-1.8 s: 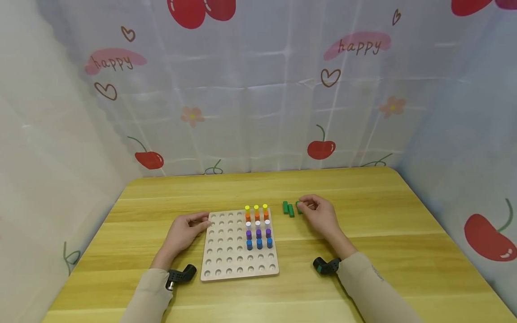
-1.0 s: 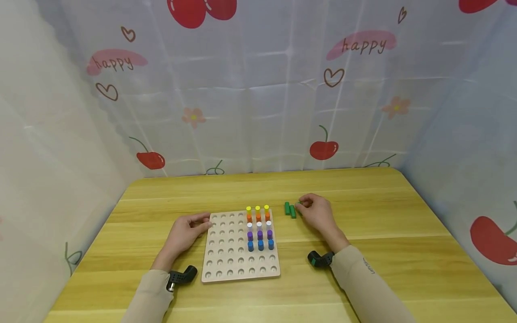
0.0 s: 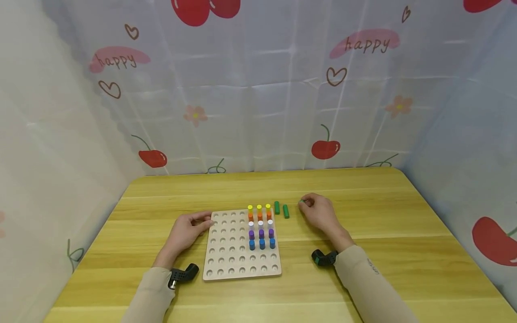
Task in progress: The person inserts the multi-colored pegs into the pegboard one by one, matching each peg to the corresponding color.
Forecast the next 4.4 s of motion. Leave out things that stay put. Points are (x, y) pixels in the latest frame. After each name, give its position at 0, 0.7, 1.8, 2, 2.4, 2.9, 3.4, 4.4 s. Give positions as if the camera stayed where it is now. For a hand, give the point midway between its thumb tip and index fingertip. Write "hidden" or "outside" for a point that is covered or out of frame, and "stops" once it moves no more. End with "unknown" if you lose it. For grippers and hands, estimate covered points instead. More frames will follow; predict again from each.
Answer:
green wooden peg: (301, 203) (295, 219) (256, 248) (252, 252) stops
right hand: (302, 201) (295, 213) (257, 245) (253, 250) (251, 252) (251, 254) (253, 249) (283, 206)

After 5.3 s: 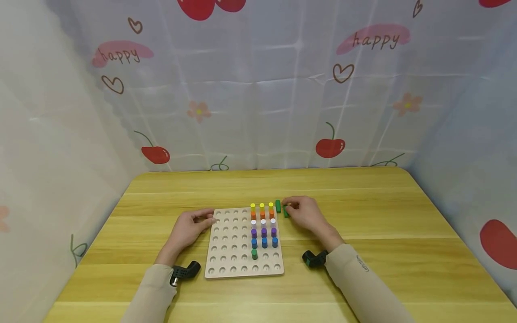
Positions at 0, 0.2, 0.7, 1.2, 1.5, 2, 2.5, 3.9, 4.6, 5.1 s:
green wooden peg: (286, 211) (287, 211) (287, 210) (292, 205) (289, 210) (287, 220) (275, 239) (264, 255) stops
right hand: (286, 205) (287, 206) (289, 210) (291, 204) (289, 203) (287, 215) (275, 235) (263, 255) (272, 235) (284, 210)

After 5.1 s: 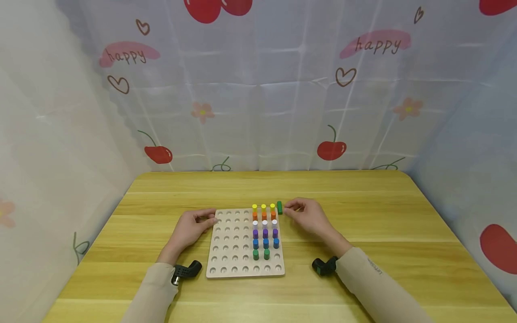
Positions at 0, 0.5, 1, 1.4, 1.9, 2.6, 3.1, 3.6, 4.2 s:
green wooden peg: (279, 207) (279, 209) (280, 209) (283, 212) (287, 211) (285, 225) (280, 244) (278, 255) (278, 254)
right hand: (286, 210) (281, 202) (280, 202) (281, 206) (284, 202) (282, 218) (279, 237) (276, 252) (277, 255)

